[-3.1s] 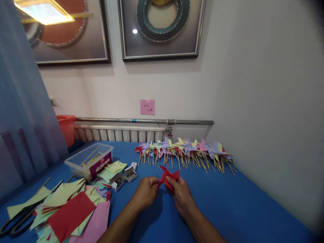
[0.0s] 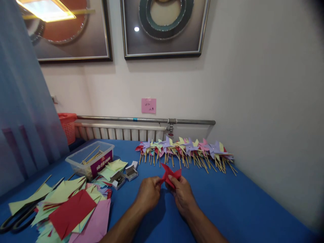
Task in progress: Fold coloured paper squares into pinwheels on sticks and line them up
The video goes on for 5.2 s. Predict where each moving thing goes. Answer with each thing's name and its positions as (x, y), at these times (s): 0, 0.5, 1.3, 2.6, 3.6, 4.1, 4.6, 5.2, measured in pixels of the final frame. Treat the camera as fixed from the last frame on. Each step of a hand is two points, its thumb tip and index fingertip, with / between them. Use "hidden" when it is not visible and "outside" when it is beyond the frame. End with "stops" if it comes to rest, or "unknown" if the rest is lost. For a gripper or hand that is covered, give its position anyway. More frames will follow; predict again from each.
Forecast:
red paper pinwheel on a stick: (170, 177) (170, 177) (171, 177) (166, 175) (157, 165) (154, 166) stops
left hand: (157, 186)/(164, 190) (158, 186)/(165, 189) (159, 185)/(165, 190) (160, 189)/(159, 192) (158, 173)/(155, 177) (155, 173)/(150, 179) (154, 174)/(150, 179) (148, 172)/(148, 178)
right hand: (167, 174)/(170, 174) (167, 174)/(170, 174) (167, 174)/(171, 174) (168, 171)/(170, 172) (157, 190)/(158, 190) stops

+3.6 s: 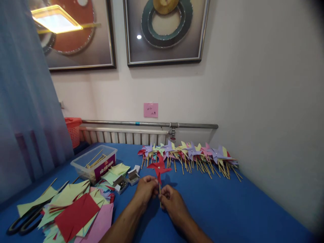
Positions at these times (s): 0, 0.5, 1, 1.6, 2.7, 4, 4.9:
red paper pinwheel on a stick: (159, 169) (156, 170) (156, 170) (156, 171) (155, 171) (172, 164) (175, 168)
left hand: (160, 178)/(157, 182) (157, 178)/(152, 184) (156, 179)/(152, 184) (150, 177)/(150, 183) (146, 174)/(148, 178) (157, 184)/(158, 188) (162, 191)/(164, 195)
right hand: (159, 195)/(160, 195) (159, 198)/(159, 198) (159, 197)/(159, 197) (159, 197)/(159, 197) (159, 198)/(159, 198) (166, 185)/(168, 188) (166, 186)/(167, 189)

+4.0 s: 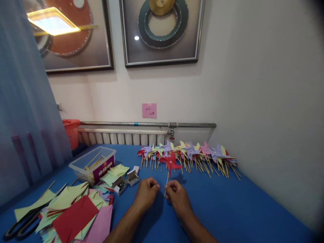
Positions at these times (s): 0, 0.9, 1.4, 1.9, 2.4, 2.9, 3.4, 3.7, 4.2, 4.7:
red paper pinwheel on a stick: (170, 164) (174, 168) (167, 164) (161, 155) (156, 149) stops
left hand: (157, 185)/(157, 188) (161, 192)/(164, 196) (157, 189)/(159, 192) unknown
right hand: (165, 185)/(167, 188) (165, 187)/(166, 189) (163, 187)/(163, 189) (162, 191)/(161, 192) (161, 192)/(160, 193) (162, 189)/(161, 191) (164, 182)/(165, 192) (161, 182)/(161, 194) (159, 184)/(163, 197) (159, 183)/(165, 196)

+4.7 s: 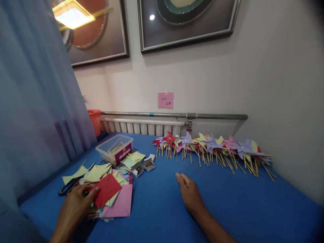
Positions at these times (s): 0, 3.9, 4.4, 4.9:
red paper square with diagonal cuts: (105, 190) (183, 180) (183, 180) (180, 178)
left hand: (96, 185)/(93, 188) (173, 174)/(181, 178) (174, 175)/(180, 178) (177, 171)/(174, 175)

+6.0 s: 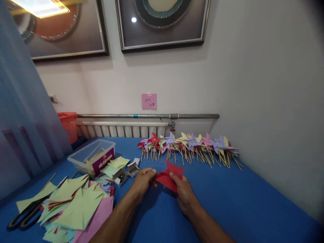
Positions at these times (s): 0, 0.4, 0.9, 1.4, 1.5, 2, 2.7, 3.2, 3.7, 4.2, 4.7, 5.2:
red paper square with diagonal cuts: (170, 177) (172, 177) (172, 175) (170, 173) (170, 174) (169, 178) (168, 178) (168, 176) (163, 179) (162, 182) (162, 187) (164, 186)
left hand: (159, 169)/(157, 177) (159, 176)/(160, 165) (160, 181)/(167, 179) (161, 181)/(168, 180) (160, 179)/(165, 179) (162, 179)/(163, 182) (159, 176)/(162, 179) (159, 172)/(158, 175) (159, 170)/(156, 170) (155, 168)/(155, 168) (157, 176)/(162, 177) (157, 177)/(162, 181)

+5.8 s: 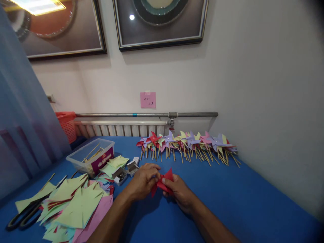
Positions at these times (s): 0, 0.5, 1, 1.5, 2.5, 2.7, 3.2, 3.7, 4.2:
red paper square with diagonal cuts: (163, 183) (164, 183) (164, 182) (165, 178) (159, 176) (157, 175) (157, 177) (160, 178) (161, 179)
left hand: (157, 177)/(162, 182) (158, 177)/(162, 181) (157, 177)/(161, 181) (162, 174)/(157, 178) (156, 171)/(151, 175) (154, 170)/(148, 174) (155, 174)/(151, 177) (161, 175)/(156, 179) (164, 175)/(157, 179)
right hand: (160, 177)/(162, 183) (160, 177)/(162, 183) (160, 177)/(161, 181) (161, 174)/(162, 181) (163, 173)/(162, 171) (165, 176)/(163, 160) (161, 178)/(159, 178) (160, 177)/(161, 179) (162, 178)/(163, 179)

